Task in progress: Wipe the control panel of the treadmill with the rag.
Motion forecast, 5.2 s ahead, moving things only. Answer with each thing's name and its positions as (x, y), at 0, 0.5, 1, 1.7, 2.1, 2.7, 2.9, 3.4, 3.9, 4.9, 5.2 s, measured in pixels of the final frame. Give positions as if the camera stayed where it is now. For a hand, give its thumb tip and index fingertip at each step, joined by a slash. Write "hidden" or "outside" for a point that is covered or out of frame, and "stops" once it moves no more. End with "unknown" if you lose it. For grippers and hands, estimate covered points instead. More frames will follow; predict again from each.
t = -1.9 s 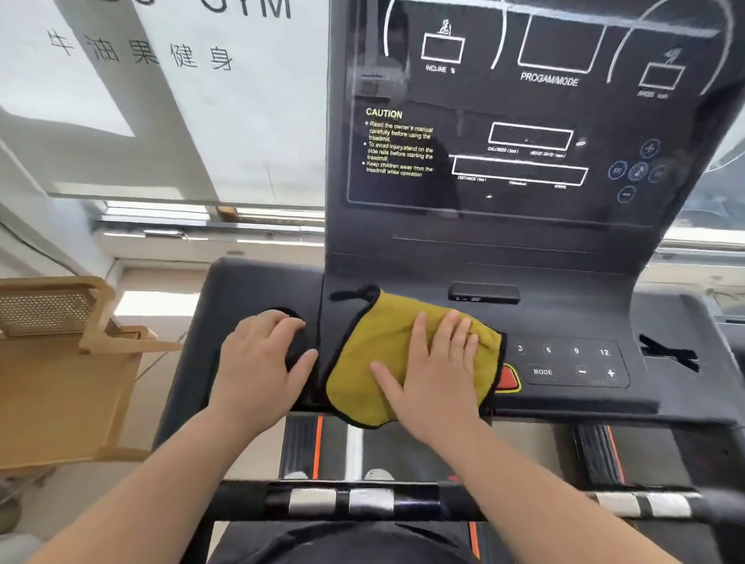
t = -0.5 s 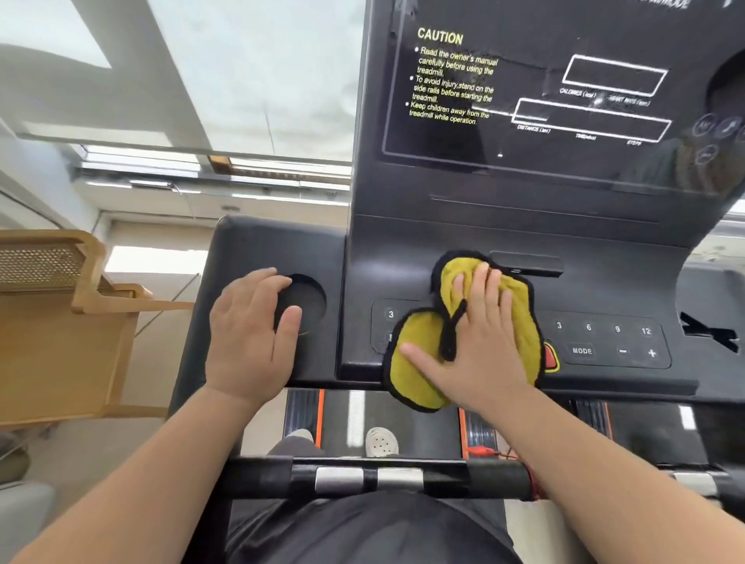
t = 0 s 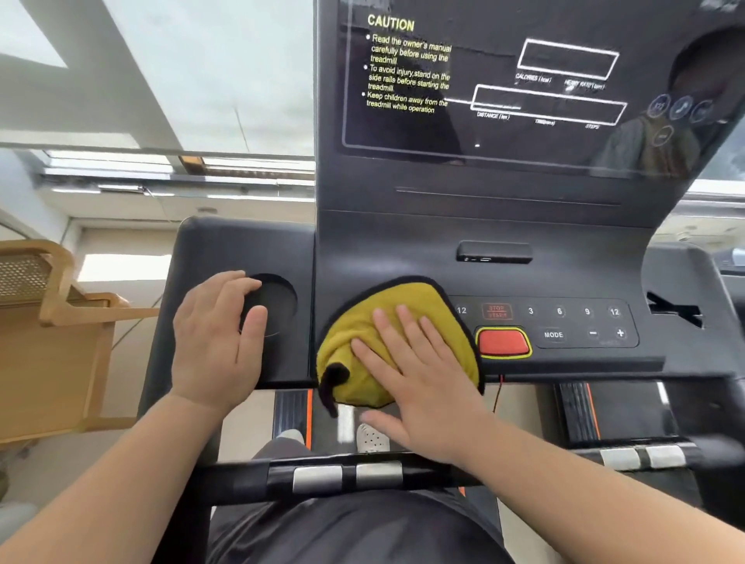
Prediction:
yellow rag with black trim: (398, 344) (388, 324) (536, 328) (602, 327) (577, 328) (623, 248) (627, 237) (666, 145) outside (667, 113) (660, 132)
left hand: (254, 305)/(254, 287) (278, 305)/(275, 287) (402, 311)/(390, 294) (471, 300)/(448, 280) (501, 291)/(475, 268) (537, 244)/(514, 204) (546, 211)/(528, 167) (550, 172)/(555, 112) (554, 171)/(544, 117) (551, 185)/(534, 133) (552, 178)/(530, 138)
right hand: (364, 408)/(359, 340) (340, 347)/(338, 297) (511, 313)/(547, 282) (583, 301)/(603, 267) (536, 337)/(534, 289) (582, 220)/(635, 185) (585, 235)/(612, 185) (600, 177)/(611, 115) (653, 50)/outside (592, 150)/(620, 56) (596, 170)/(605, 92)

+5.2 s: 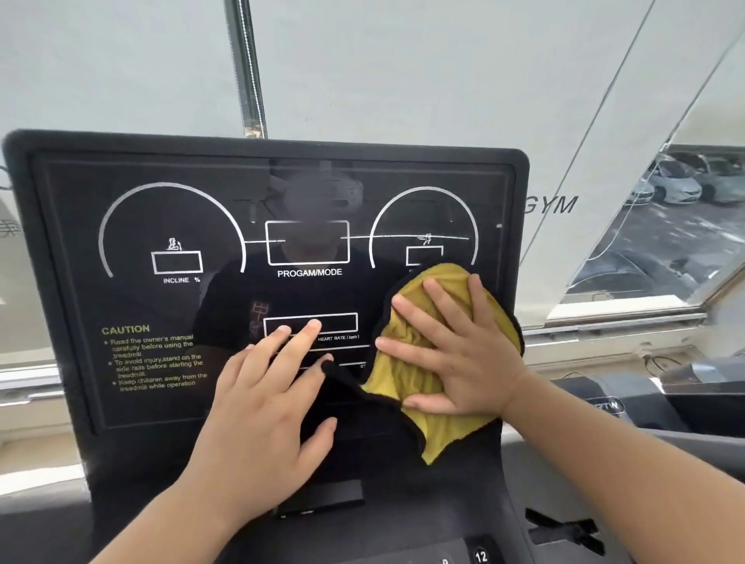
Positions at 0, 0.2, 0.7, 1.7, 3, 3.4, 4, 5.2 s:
yellow rag with black trim: (440, 355) (454, 240) (405, 359) (374, 378) (420, 289) (265, 235) (394, 329) (450, 392)
left hand: (329, 425)/(315, 379) (328, 430)/(317, 372) (280, 410)/(270, 361) (234, 407)/(219, 353) (223, 410)/(213, 369) (217, 418)/(215, 403) (220, 418)/(215, 403) (246, 528)/(231, 472)
right hand: (399, 393)/(377, 329) (400, 275)/(400, 192) (365, 401)/(331, 347) (345, 417)/(301, 374) (350, 305)/(387, 216) (194, 240)/(208, 147) (331, 322)/(385, 252) (385, 422)/(442, 317)

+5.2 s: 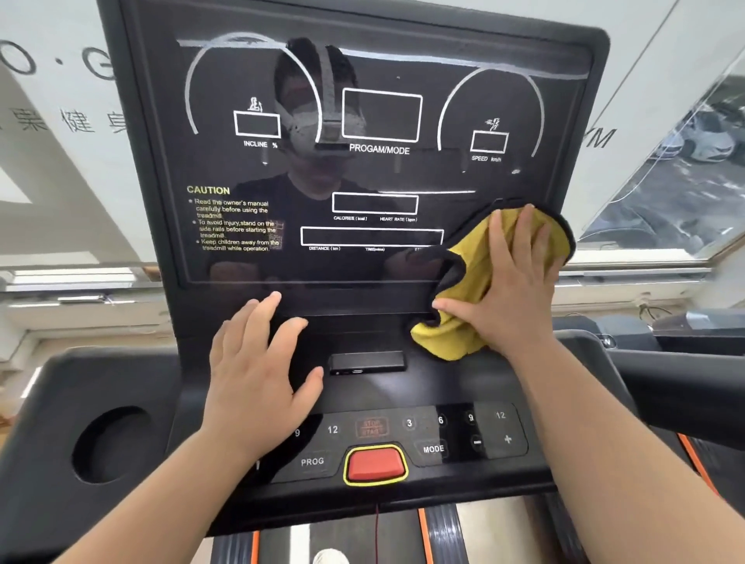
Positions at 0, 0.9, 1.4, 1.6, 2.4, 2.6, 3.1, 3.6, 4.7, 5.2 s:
yellow rag with black trim: (494, 279) (384, 244) (338, 127) (339, 210) (293, 169) (314, 228) (317, 91) (283, 238) (290, 230) (244, 112)
left hand: (314, 372)/(296, 333) (224, 286)/(162, 235) (213, 302)/(156, 230) (212, 307)/(155, 233) (176, 309)/(154, 225) (188, 312)/(150, 224) (178, 314)/(149, 235) (184, 323)/(150, 262) (145, 309)/(163, 274) (117, 308)/(107, 260)
right hand: (430, 304)/(494, 211) (295, 273)/(349, 169) (249, 195)/(252, 57) (284, 284)/(240, 194) (222, 226)/(184, 117) (263, 277)/(225, 196) (225, 122)/outside (237, 283)/(194, 213) (253, 273)/(207, 190) (209, 187)/(128, 89)

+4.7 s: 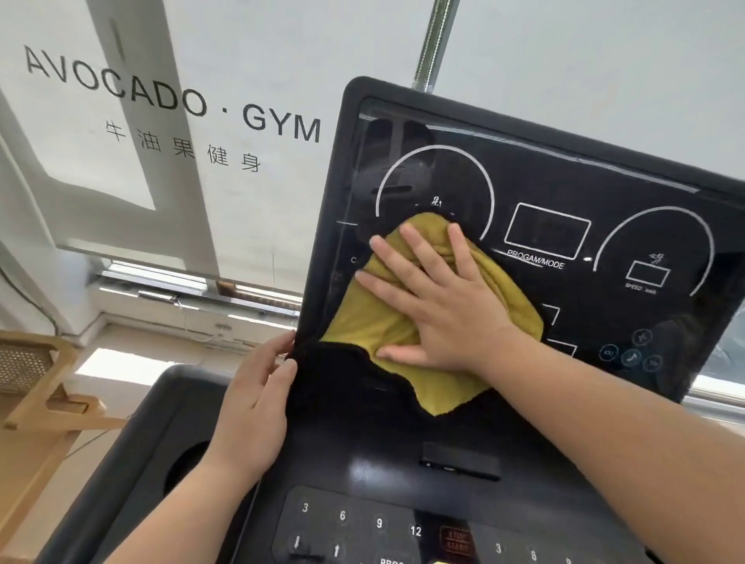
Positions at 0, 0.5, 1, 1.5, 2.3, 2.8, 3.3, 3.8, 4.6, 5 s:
yellow rag with black trim: (428, 314) (426, 208) (389, 312) (463, 401) (354, 512) (299, 513) (360, 536) outside outside outside
left hand: (285, 361)/(304, 329) (273, 360)/(271, 310) (268, 381)/(264, 335) (279, 414)/(284, 372) (248, 515)/(256, 466) (228, 530)/(241, 482) (224, 523)/(244, 488) (219, 526)/(230, 533) (303, 545)/(303, 516) outside/(319, 526)
right hand: (379, 345)/(364, 262) (373, 264)/(336, 173) (327, 359)/(312, 269) (390, 429)/(393, 367) outside/(279, 502) outside/(257, 464) (285, 533)/(329, 450) outside/(340, 521) outside/(475, 528) outside/(318, 515)

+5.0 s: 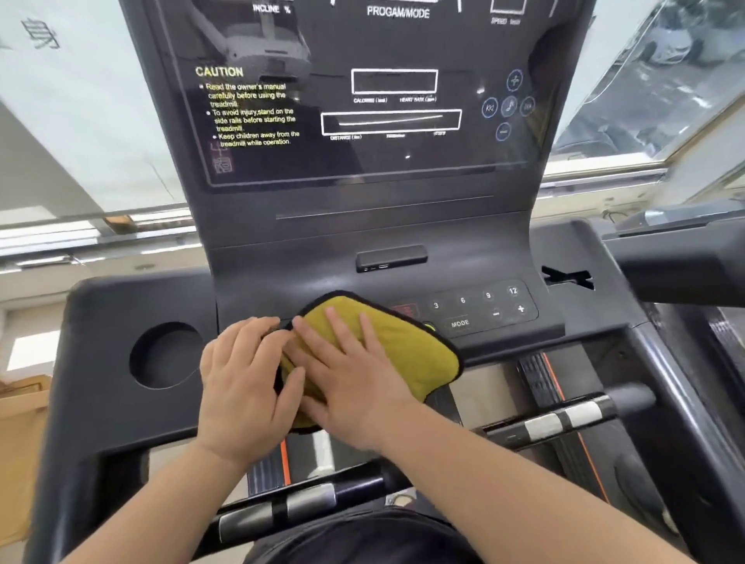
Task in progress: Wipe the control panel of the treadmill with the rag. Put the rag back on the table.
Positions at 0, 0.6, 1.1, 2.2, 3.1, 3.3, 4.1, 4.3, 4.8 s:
yellow rag with black trim: (367, 355) (495, 306) (534, 311) (522, 322) (670, 493) outside outside hidden hidden
left hand: (295, 367)/(287, 344) (387, 350)/(369, 328) (417, 321)/(393, 302) (476, 322)/(461, 335) (612, 468)/(603, 423) (624, 550)/(659, 543) outside outside unknown
right hand: (294, 397)/(283, 338) (448, 275)/(484, 238) (496, 318)/(484, 266) (553, 311)/(554, 310) outside outside unknown

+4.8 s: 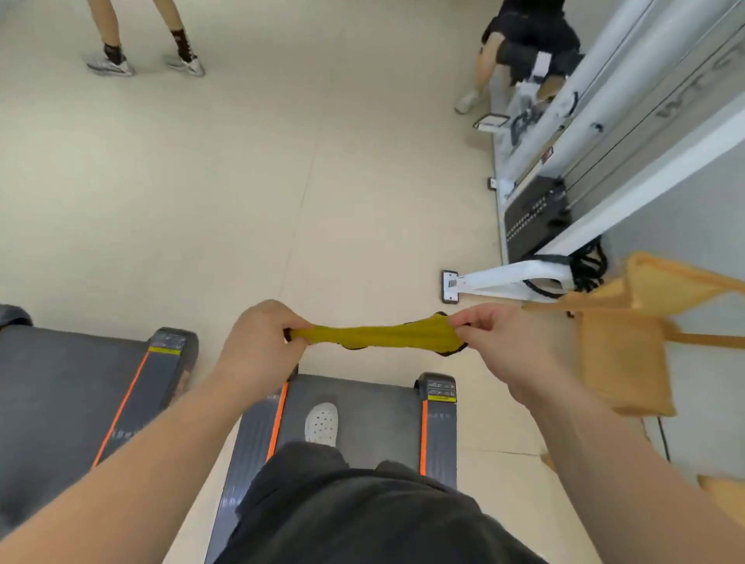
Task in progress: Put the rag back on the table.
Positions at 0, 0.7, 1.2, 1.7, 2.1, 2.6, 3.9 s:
yellow rag with black trim: (375, 336) (483, 201) (499, 209) (549, 226) (660, 287) (734, 387) outside
left hand: (298, 339)/(313, 334) (443, 162)/(449, 170) (478, 175)/(480, 181) (555, 211)/(557, 215) (662, 283)/(670, 287) outside outside
right hand: (460, 328)/(449, 321) (535, 226)/(543, 235) (539, 224)/(538, 227) (566, 233)/(565, 236) (684, 297)/(666, 283) (734, 403)/(735, 402) outside

